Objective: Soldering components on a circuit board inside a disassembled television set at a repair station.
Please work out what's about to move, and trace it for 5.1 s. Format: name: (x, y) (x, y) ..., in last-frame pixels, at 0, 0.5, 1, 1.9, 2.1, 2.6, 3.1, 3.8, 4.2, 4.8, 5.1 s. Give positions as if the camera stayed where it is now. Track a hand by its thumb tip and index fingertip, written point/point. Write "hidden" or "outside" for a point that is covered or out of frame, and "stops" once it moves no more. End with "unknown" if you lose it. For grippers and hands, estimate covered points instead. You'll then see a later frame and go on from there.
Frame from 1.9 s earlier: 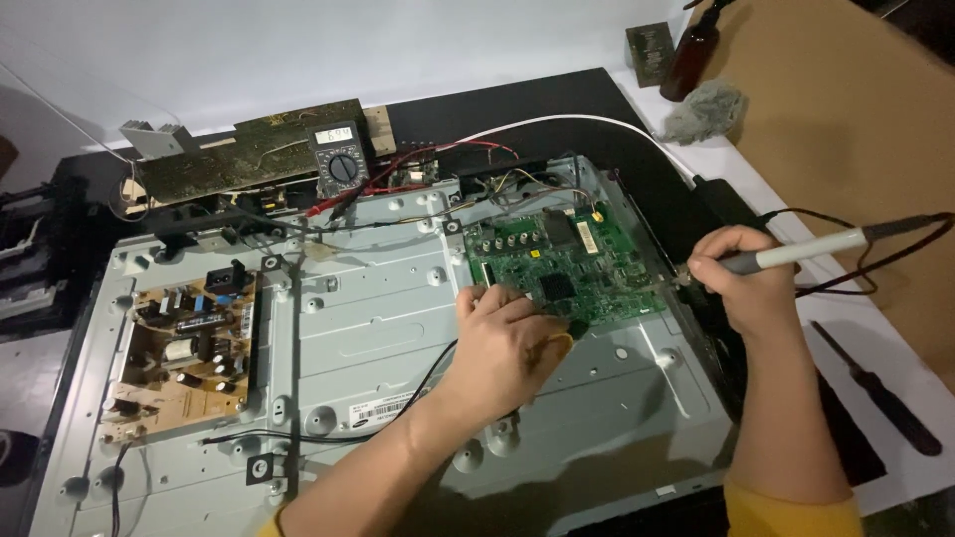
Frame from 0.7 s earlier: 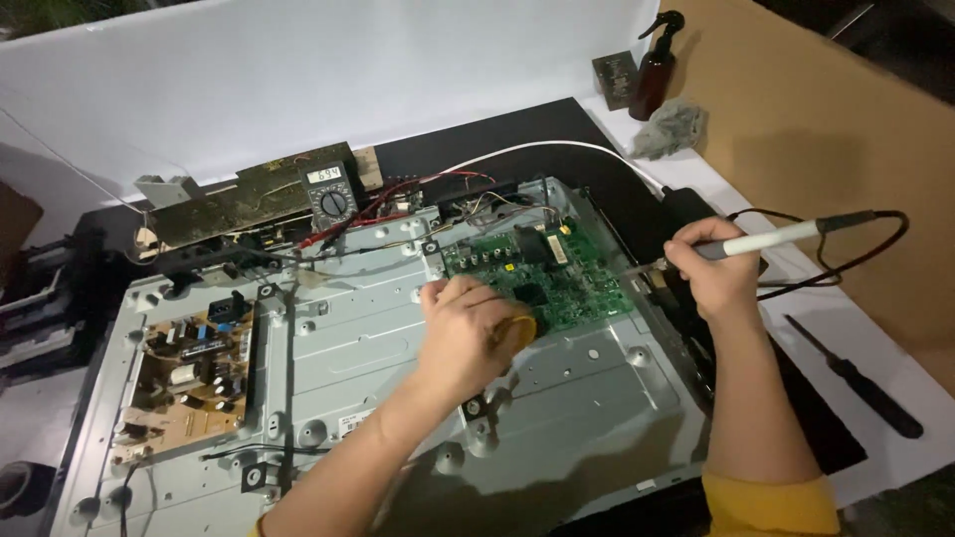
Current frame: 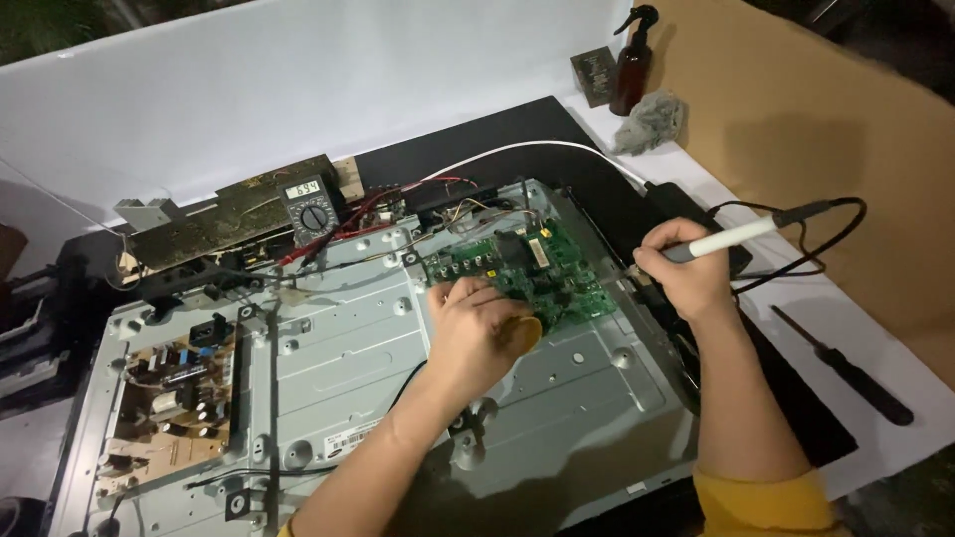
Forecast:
solder wire spool with yellow end: (521, 334) (520, 335) (520, 336) (529, 336) (530, 336) (532, 342) (533, 347) (533, 344) (536, 344) (526, 323) (516, 281)
left hand: (524, 324)/(527, 318) (526, 323)/(526, 323) (523, 326)/(526, 322) (535, 321)/(532, 328) (536, 323)/(530, 330) (538, 329)/(532, 331) (539, 324)/(529, 339) (538, 321)/(529, 338) (541, 323)/(535, 335) (532, 314)/(529, 312) (523, 261)/(517, 263)

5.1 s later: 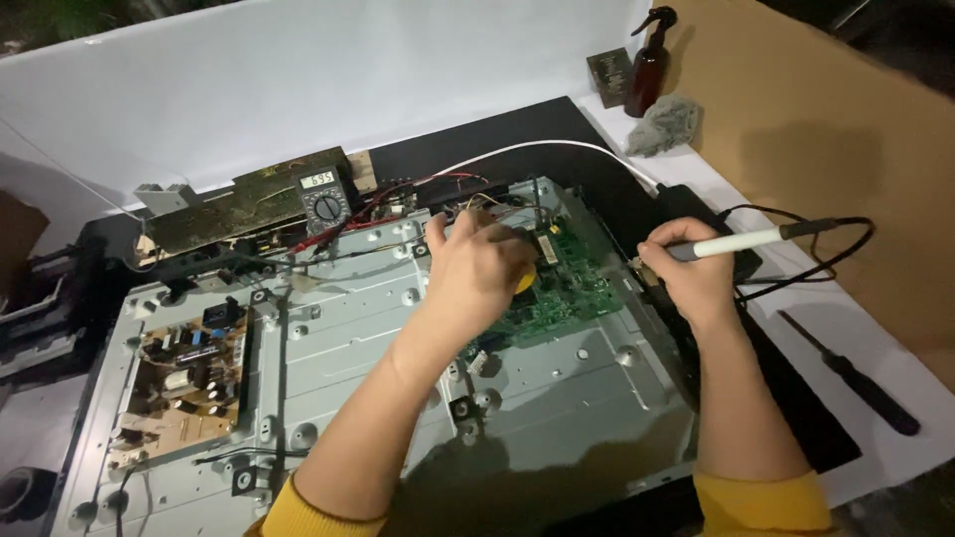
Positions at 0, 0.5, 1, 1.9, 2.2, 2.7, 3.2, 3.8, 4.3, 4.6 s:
white and gray soldering iron: (721, 245) (718, 251) (709, 254) stops
left hand: (531, 256)/(526, 258) (530, 261)/(513, 278) (513, 271)/(508, 272) (524, 259)/(523, 264) (525, 262)/(523, 266) (528, 264)/(522, 265) (522, 250)/(523, 262) (523, 256)/(527, 260) stops

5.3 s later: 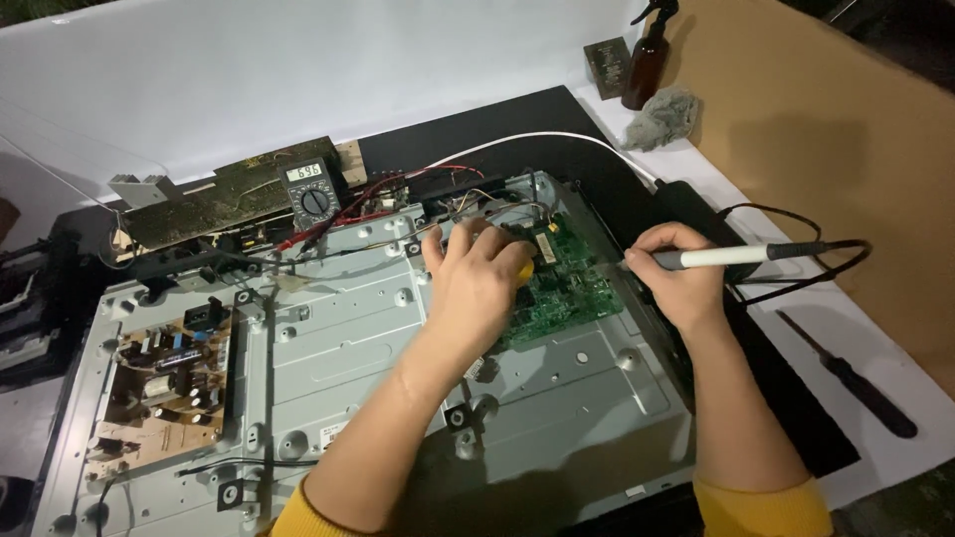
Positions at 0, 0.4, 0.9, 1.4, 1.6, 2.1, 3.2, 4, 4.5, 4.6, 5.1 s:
white and gray soldering iron: (707, 257) (703, 257) (701, 258) (703, 257) (702, 259) (705, 258) (703, 259) (702, 261) (702, 262) (704, 259) (728, 244)
solder wire spool with yellow end: (524, 272) (526, 273) (526, 272) (528, 273) (527, 273) (522, 272) (529, 276) (529, 276) (529, 274) (521, 271) (490, 250)
left hand: (526, 259)/(523, 262) (527, 262)/(525, 263) (525, 259)/(524, 261) (530, 264)/(526, 263) (527, 261)/(526, 263) (520, 257)/(521, 259) (531, 268)/(527, 263) (530, 266)/(528, 264) (531, 263)/(527, 261) (520, 257)/(518, 257) (485, 244)/(484, 243)
right hand: (628, 255)/(640, 256) (628, 257)/(636, 257) (626, 256)/(635, 256) (628, 257)/(636, 257) (628, 257)/(636, 256) (630, 257)/(638, 256) (628, 258)/(638, 256) (623, 259)/(632, 261) (625, 257)/(632, 260) (627, 255)/(634, 257) (646, 234)/(655, 233)

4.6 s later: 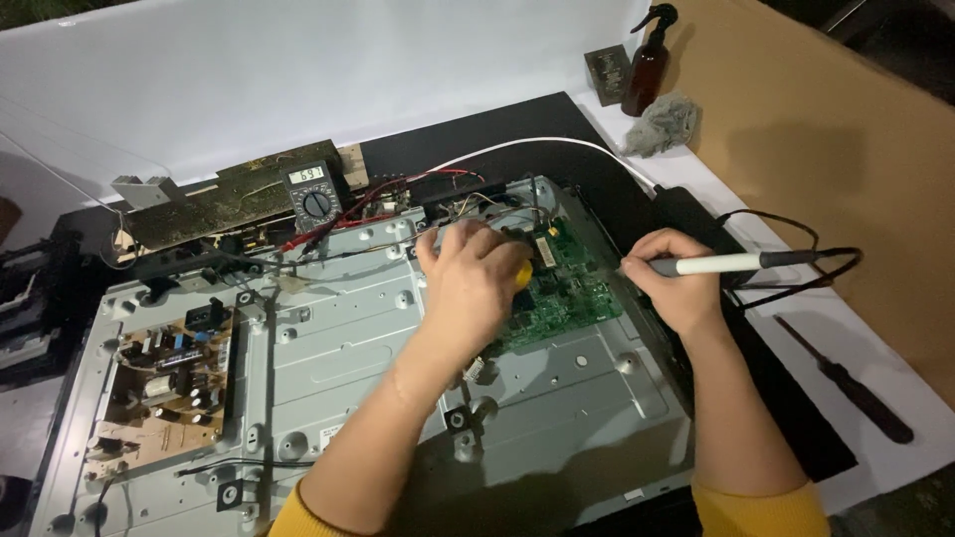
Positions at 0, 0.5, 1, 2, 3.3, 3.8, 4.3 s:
white and gray soldering iron: (703, 264) (727, 250) (678, 205) (672, 225) stops
solder wire spool with yellow end: (522, 274) (492, 254) (495, 250) (497, 260) (496, 259) (501, 260) (504, 262)
left hand: (521, 261)/(519, 260) (486, 247)/(485, 247) (491, 247)/(488, 253) (491, 247)/(491, 256) (489, 249)/(490, 252) (493, 251)/(495, 257) (496, 251)/(496, 256)
right hand: (627, 260)/(634, 262) (646, 239)/(655, 238) (604, 218)/(615, 211) (607, 230)/(615, 225) stops

